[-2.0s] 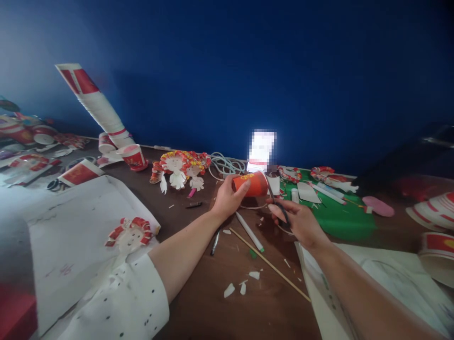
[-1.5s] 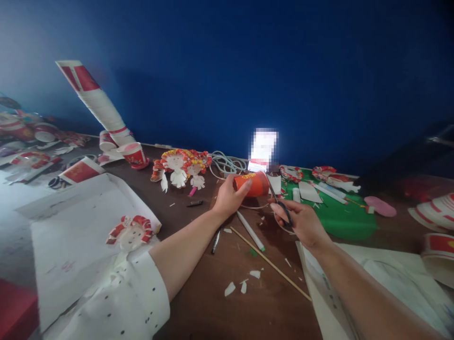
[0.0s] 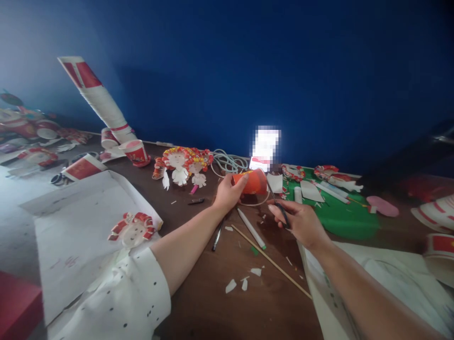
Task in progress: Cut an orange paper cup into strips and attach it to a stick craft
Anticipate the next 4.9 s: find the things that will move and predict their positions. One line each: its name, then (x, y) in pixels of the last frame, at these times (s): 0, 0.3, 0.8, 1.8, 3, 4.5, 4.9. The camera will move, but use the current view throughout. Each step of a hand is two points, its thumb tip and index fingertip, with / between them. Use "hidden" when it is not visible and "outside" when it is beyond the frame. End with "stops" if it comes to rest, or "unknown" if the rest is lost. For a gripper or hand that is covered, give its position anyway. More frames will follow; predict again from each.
left hand: (247, 175)/(242, 182) (254, 182)/(247, 182) (254, 181)/(246, 180) (252, 181)/(243, 172) stops

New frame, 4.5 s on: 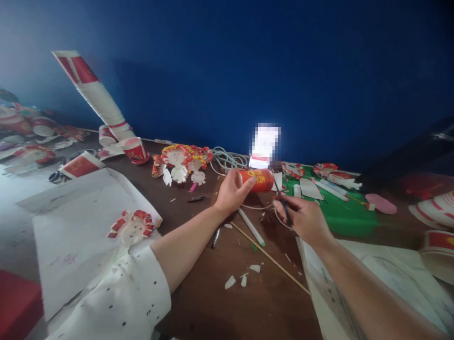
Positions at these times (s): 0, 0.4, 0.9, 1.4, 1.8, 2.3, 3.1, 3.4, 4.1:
orange paper cup: (256, 180) (256, 180) (255, 179) (257, 179) (257, 179) (258, 177) (260, 181) (260, 182) (249, 173)
black-handled scissors: (282, 199) (280, 199) (277, 200) (285, 197) (286, 198) (287, 194) (284, 198) (283, 197) (294, 200)
right hand: (274, 203)/(271, 202) (271, 203)/(269, 200) (273, 207)/(273, 195) (278, 198)/(273, 198) (277, 199)/(274, 199) (277, 196)/(276, 192) (274, 202)/(272, 198) (273, 204)/(272, 197) (293, 208)/(297, 196)

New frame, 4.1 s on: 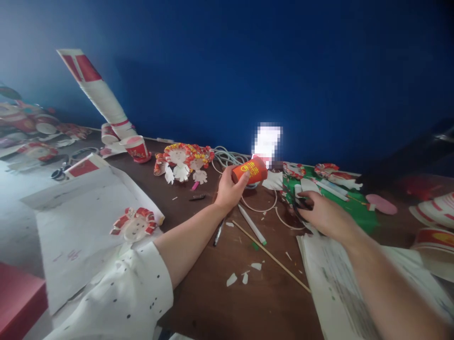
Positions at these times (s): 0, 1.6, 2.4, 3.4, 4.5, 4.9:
thin wooden stick: (272, 256) (272, 256) (272, 256) (272, 256) (303, 217) (308, 222)
white marker with green end: (253, 225) (253, 225) (253, 225) (253, 225) (292, 179) (291, 182)
thin paper cup rim ring: (289, 216) (289, 216) (262, 206) hidden hidden hidden
thin paper cup rim ring: (259, 197) (259, 197) (257, 209) hidden hidden hidden
right hand: (293, 206)/(297, 195) (287, 194)/(286, 193) (270, 223)/(271, 224) outside/(309, 311) (296, 184)/(295, 181) (293, 186)/(291, 181)

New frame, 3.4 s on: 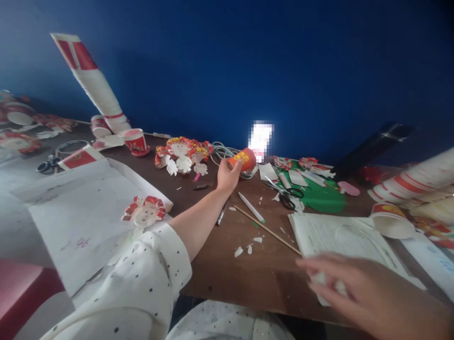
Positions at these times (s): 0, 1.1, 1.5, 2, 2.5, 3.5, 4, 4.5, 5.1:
orange paper cup: (243, 161) (249, 163) (252, 166) (251, 166) (251, 167) (257, 168) (250, 164) (251, 166) (245, 159)
black-handled scissors: (285, 194) (285, 194) (285, 194) (285, 194) (285, 194) (285, 194) (285, 194) (286, 193) (295, 162)
thin wooden stick: (267, 230) (292, 202) (295, 206) (291, 202) (280, 189) (281, 185) (275, 221) stops
white marker with green end: (251, 208) (283, 170) (282, 173) (284, 175) (286, 181) stops
left hand: (240, 160)/(233, 161) (249, 167)/(236, 156) (250, 169)/(239, 159) (249, 168)/(237, 159) (249, 168)/(238, 160) (252, 167)/(246, 159) (244, 161)/(238, 159) (245, 162)/(240, 158) (238, 156)/(234, 154)
right hand: (320, 290)/(301, 269) (287, 173)/(285, 172) (284, 176)/(282, 172) (285, 175)/(283, 169) (264, 182)/(264, 181) (274, 177)/(273, 175) (295, 183)/(295, 183) (299, 193)/(294, 191) (307, 164)/(302, 153)

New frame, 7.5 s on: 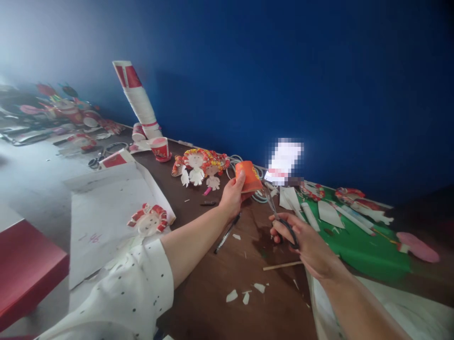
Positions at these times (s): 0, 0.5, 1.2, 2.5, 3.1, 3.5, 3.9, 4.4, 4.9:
orange paper cup: (248, 178) (256, 180) (267, 183) (272, 185) (274, 189) stops
black-handled scissors: (277, 218) (272, 220) (276, 218) (281, 217) (277, 215) (279, 215) (282, 213) (287, 213) (287, 212)
right hand: (274, 219)/(271, 219) (266, 220)/(264, 218) (269, 218)/(267, 214) (273, 217)/(268, 213) (268, 218)/(265, 215) (272, 215)/(269, 217) (274, 212)/(272, 217) (282, 210)/(275, 213) (279, 210)/(279, 215)

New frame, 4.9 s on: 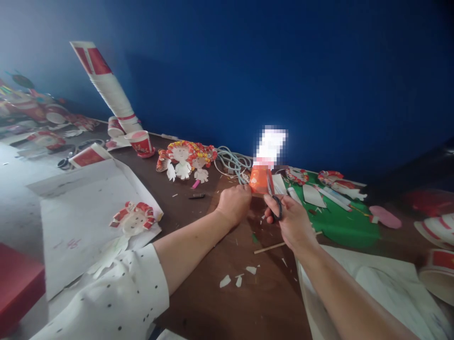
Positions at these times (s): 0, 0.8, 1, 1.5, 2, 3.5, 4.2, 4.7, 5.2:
orange paper cup: (260, 179) (261, 181) (262, 183) (262, 183) (258, 183) (262, 185) (262, 185) (261, 184) (251, 174)
black-handled scissors: (273, 196) (272, 200) (272, 201) (271, 202) (270, 203) (275, 200) (289, 198) (282, 198) (268, 203)
left hand: (247, 194)/(245, 194) (250, 194)/(245, 195) (251, 195)/(245, 196) (249, 194)/(243, 196) (246, 193)/(242, 193) (249, 193)/(244, 194) (246, 192)/(244, 192) (249, 192)/(244, 193) (242, 185)/(238, 188)
right hand: (266, 195)/(266, 201) (263, 201)/(266, 202) (262, 201)/(267, 203) (261, 203)/(265, 203) (264, 201)/(264, 207) (268, 199)/(271, 203) (284, 192)/(283, 199) (276, 196)/(280, 205) (261, 206)/(265, 205)

